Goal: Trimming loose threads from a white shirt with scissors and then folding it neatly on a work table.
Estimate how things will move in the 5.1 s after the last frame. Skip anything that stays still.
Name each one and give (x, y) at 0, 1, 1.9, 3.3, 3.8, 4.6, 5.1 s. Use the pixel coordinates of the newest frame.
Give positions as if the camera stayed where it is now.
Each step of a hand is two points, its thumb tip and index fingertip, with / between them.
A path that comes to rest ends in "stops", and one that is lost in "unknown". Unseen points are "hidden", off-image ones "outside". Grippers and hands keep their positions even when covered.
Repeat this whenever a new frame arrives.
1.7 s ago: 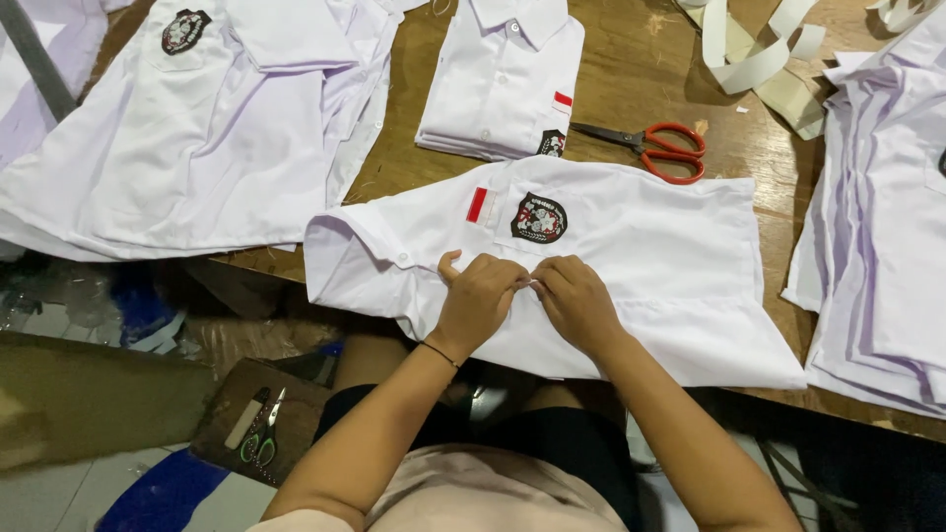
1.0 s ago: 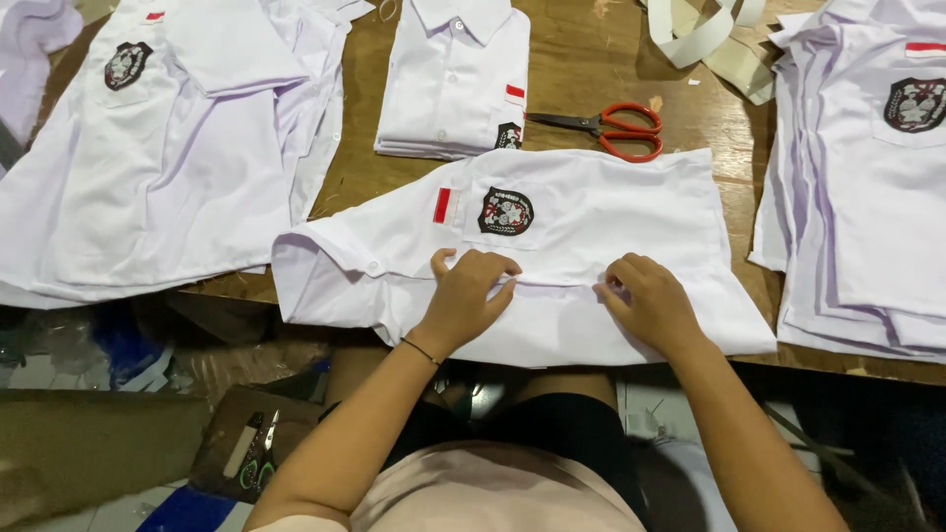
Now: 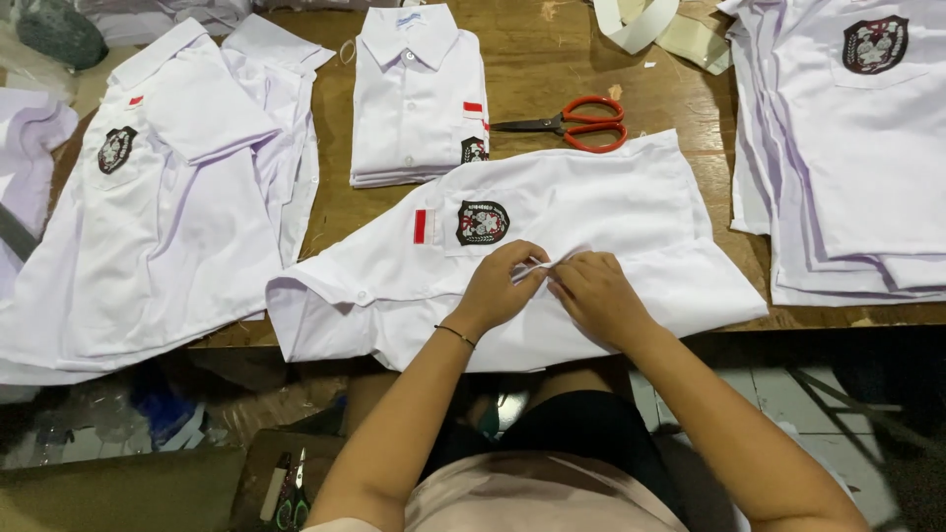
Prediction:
white shirt with badge: (520, 259) (520, 259) (495, 277) (493, 276) (500, 274) (522, 258) (528, 262)
left hand: (546, 272)/(549, 262) (548, 283)/(548, 273) (538, 290)/(534, 285) (544, 290)/(536, 286) (540, 279)/(542, 277) (538, 269)/(542, 272) (565, 290)/(564, 283)
right hand: (548, 286)/(555, 280) (548, 287)/(553, 280) (545, 293)/(545, 287) (544, 289)/(546, 288) (541, 284)/(549, 289) (562, 282)/(563, 273) (648, 297)/(651, 286)

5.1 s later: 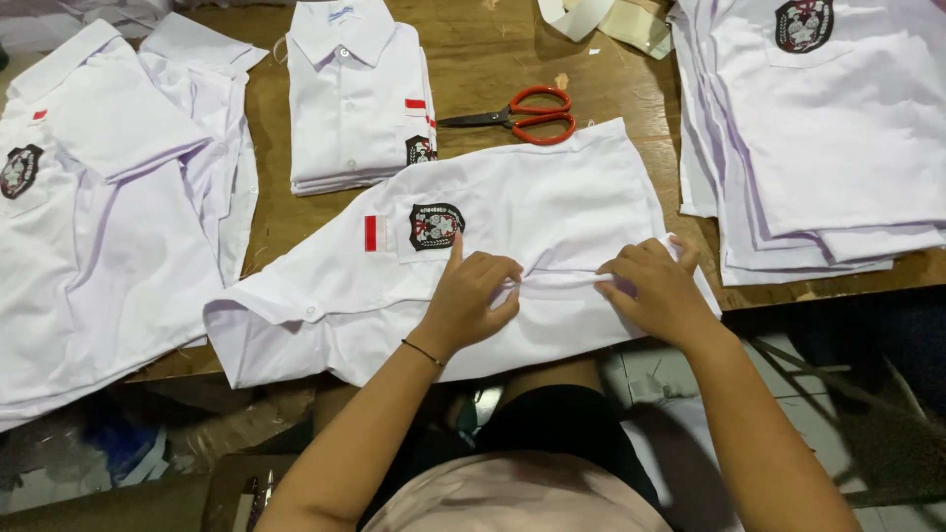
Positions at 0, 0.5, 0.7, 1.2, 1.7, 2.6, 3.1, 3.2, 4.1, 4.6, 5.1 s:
white shirt with badge: (480, 263) (482, 263) (481, 262) (477, 264) (474, 266) (474, 267) (473, 266) (473, 268) (460, 272) (461, 276) (452, 278)
left hand: (518, 289)/(517, 282) (557, 277)/(554, 267) (565, 260)/(562, 264) (570, 262)/(572, 262) (573, 265)/(575, 262) (572, 272)/(571, 263) (570, 265)/(572, 266) (570, 265)/(572, 266) (559, 264)/(564, 245) (562, 265)/(568, 264) (522, 298)/(536, 289)
right hand: (602, 289)/(605, 277) (583, 293)/(591, 287) (586, 282)/(593, 280) (584, 269)/(585, 278) (582, 269)/(586, 282) (577, 273)/(587, 274) (577, 274)/(581, 256) (577, 274)/(579, 258) (568, 260)/(574, 264) (565, 263)/(565, 263) (606, 247)/(617, 250)

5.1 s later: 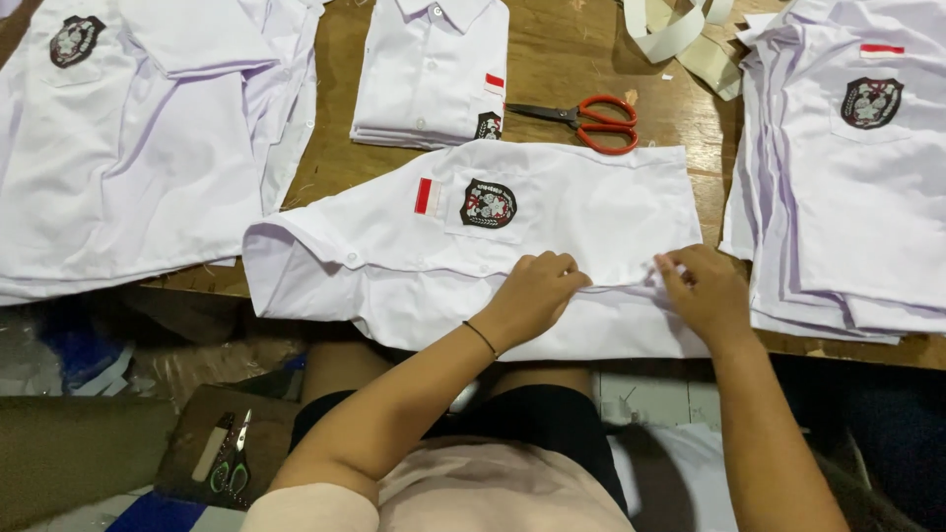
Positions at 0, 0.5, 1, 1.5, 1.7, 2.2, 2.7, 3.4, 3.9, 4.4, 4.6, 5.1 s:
left hand: (567, 291)/(583, 286) (554, 296)/(574, 281) (558, 291)/(574, 270) (561, 292)/(573, 271) (558, 290)/(573, 270) (559, 295)/(574, 274) (554, 295)/(572, 275) (306, 293)/(247, 242) (271, 263)/(269, 266) (208, 127)/(206, 114) (315, 217)/(230, 171) (349, 291)/(326, 261)
right hand: (657, 262)/(666, 267) (659, 255)/(670, 259) (685, 233)/(694, 232) (681, 224)/(695, 223) (667, 281)/(672, 273) (618, 344)/(618, 337) (647, 322)/(639, 338) (682, 283)/(688, 274) (680, 269)/(693, 257) (750, 258)/(753, 251) (692, 289)/(699, 278) (680, 290)/(699, 269)

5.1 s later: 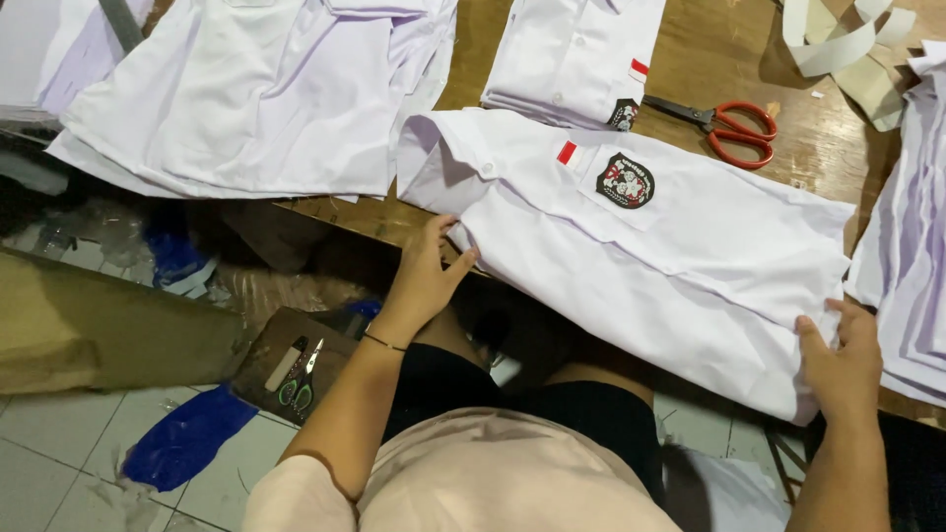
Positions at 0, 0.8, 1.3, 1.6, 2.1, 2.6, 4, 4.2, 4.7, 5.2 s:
white shirt with badge: (628, 251) (632, 243) (643, 253) (646, 255) (643, 257) (636, 252) (613, 267) (644, 278) (643, 284) (655, 300)
left hand: (475, 251)/(454, 218) (458, 238)/(450, 231) (499, 306)/(489, 275) (506, 272)/(495, 224) (504, 230)/(499, 208) (441, 259)/(421, 243) (464, 194)/(449, 168) (475, 143)/(468, 116) (565, 155)/(593, 130) (582, 253)/(575, 223)
right hand: (804, 322)/(828, 305) (823, 287)/(836, 271) (628, 319)/(630, 307) (620, 328)/(595, 296) (591, 336)/(586, 287) (566, 347)/(554, 332) (632, 151)/(622, 150) (694, 213)/(695, 220) (766, 208)/(744, 182) (655, 252)/(663, 213)

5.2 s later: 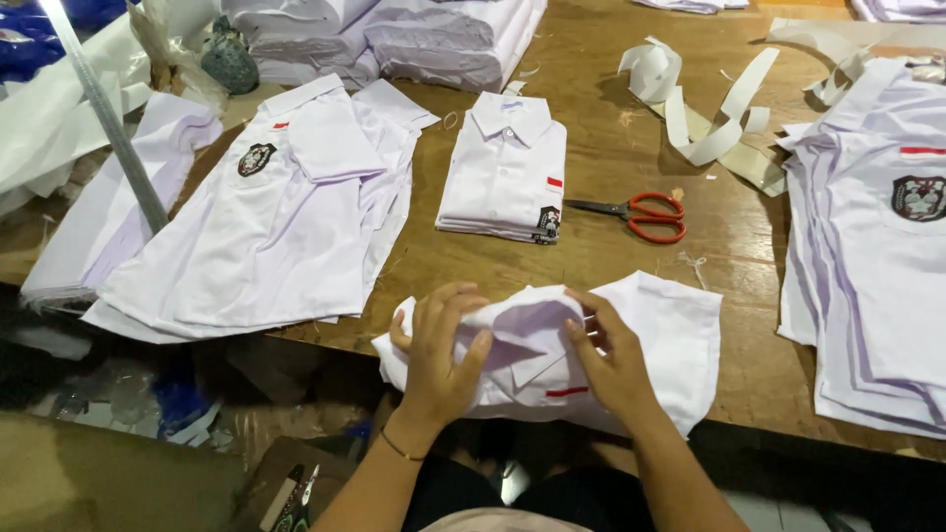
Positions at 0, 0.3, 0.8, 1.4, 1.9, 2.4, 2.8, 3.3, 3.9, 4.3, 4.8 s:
white shirt with badge: (569, 362) (571, 370) (573, 375) (566, 393) (564, 400) (572, 383) (563, 377) (567, 373) (565, 376) (565, 377) (573, 382)
left hand: (492, 331)/(488, 309) (532, 363)/(542, 332) (519, 355)/(520, 363) (507, 357)/(508, 368) (515, 329)/(511, 341) (506, 302)/(511, 327) (494, 285)/(502, 310) (474, 293)/(476, 310) (492, 303)/(495, 320) (499, 312)/(499, 331) (552, 346)/(538, 324)
right hand: (567, 323)/(568, 290) (570, 350)/(550, 320) (567, 357)/(549, 344) (585, 377)/(568, 361) (586, 365)/(576, 380) (598, 353)/(583, 364) (588, 398)/(578, 378) (621, 355)/(612, 337) (591, 379)/(588, 383) (595, 378)/(590, 389) (579, 380)/(585, 405)

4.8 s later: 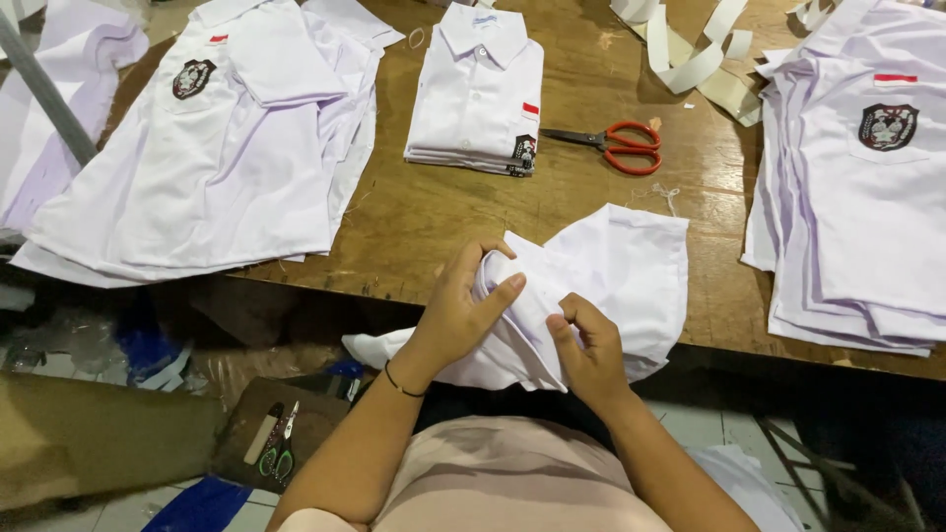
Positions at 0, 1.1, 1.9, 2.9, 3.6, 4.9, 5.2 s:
left hand: (526, 278)/(512, 256) (525, 281)/(547, 285) (512, 295)/(527, 298) (492, 287)/(513, 292) (510, 306)/(506, 294) (466, 267)/(489, 248) (495, 275)/(524, 245)
right hand: (552, 312)/(557, 336) (554, 316)/(561, 298) (581, 273)/(596, 313) (585, 259)/(580, 288) (555, 303)/(552, 291) (534, 289)/(538, 257) (535, 291)/(538, 267)

